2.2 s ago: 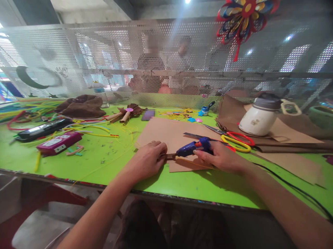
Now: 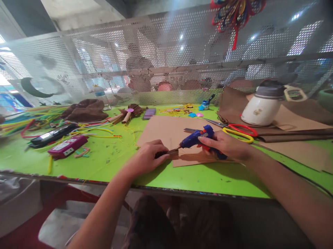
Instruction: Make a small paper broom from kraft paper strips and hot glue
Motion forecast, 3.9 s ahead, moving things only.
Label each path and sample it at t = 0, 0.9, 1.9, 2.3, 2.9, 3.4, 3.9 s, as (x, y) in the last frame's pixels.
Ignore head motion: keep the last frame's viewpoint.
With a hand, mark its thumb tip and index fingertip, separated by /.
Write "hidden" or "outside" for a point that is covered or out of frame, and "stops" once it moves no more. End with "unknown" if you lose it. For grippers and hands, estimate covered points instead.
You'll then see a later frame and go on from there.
blue hot glue gun: (199, 137) (200, 137) (196, 140) stops
right hand: (198, 139)/(199, 149) (200, 138)/(202, 149) (195, 144)/(202, 154) (195, 145)/(203, 156) (194, 145)/(199, 155) (192, 147)/(203, 157) (195, 146)/(201, 154)

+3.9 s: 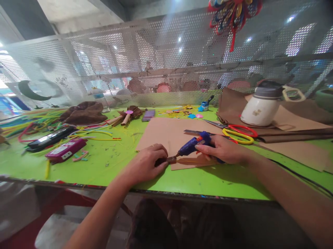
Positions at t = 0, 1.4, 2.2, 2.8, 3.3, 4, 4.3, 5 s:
blue hot glue gun: (196, 143) (197, 144) (195, 144) (193, 145) (197, 144) (196, 148) (197, 149) (198, 151)
right hand: (196, 148)/(202, 155) (196, 149)/(198, 153) (195, 150)/(193, 150) (192, 150)/(194, 154) (196, 150)/(194, 150) (195, 157)/(196, 158) (197, 160)/(198, 159) (198, 160)/(196, 157)

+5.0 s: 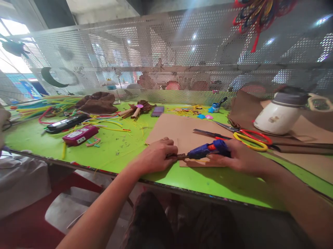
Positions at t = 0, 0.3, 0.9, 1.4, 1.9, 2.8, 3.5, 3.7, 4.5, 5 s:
blue hot glue gun: (209, 149) (208, 150) (210, 149) (208, 152) (209, 154) (208, 153) (209, 156) (209, 156) (210, 158) (214, 147)
right hand: (208, 159)/(206, 155) (207, 159)/(207, 157) (209, 160)/(210, 157) (208, 162)/(205, 156) (209, 164)/(210, 159) (209, 164)/(209, 159) (213, 166)/(215, 162) (212, 166)/(212, 162) (212, 167)/(211, 161) (214, 156)/(214, 154)

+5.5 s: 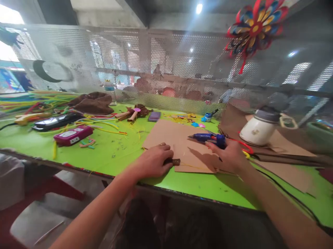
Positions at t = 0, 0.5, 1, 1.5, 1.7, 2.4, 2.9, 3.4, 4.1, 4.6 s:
blue hot glue gun: (211, 139) (219, 134) (209, 130) (214, 134) stops
right hand: (208, 143)/(209, 142) (226, 140)/(220, 131) (212, 133)/(210, 130) (223, 136)/(214, 133) (214, 140)/(208, 137) (188, 169)/(185, 172) (185, 160)/(186, 165) (183, 158)/(184, 162) (180, 158)/(180, 162) (180, 159)/(181, 161)

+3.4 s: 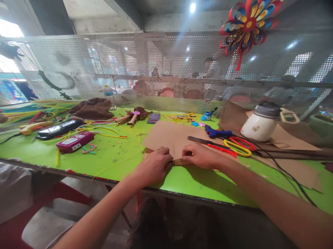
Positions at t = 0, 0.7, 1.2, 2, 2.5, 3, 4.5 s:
left hand: (172, 163)/(171, 165) (175, 163)/(170, 167) (175, 163)/(170, 167) (172, 165)/(178, 164) stops

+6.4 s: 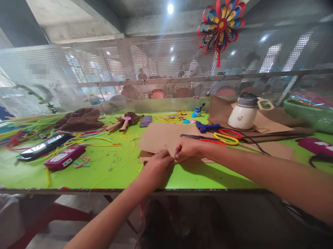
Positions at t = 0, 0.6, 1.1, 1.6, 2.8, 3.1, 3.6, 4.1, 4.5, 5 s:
right hand: (175, 162)/(176, 160) (187, 159)/(184, 160) (180, 161)/(180, 159) (178, 164)/(176, 157) (192, 156)/(196, 160) (193, 159)/(200, 164) (195, 158)/(201, 162) (199, 164)/(204, 164) (211, 157)/(213, 157) (197, 159)/(200, 164)

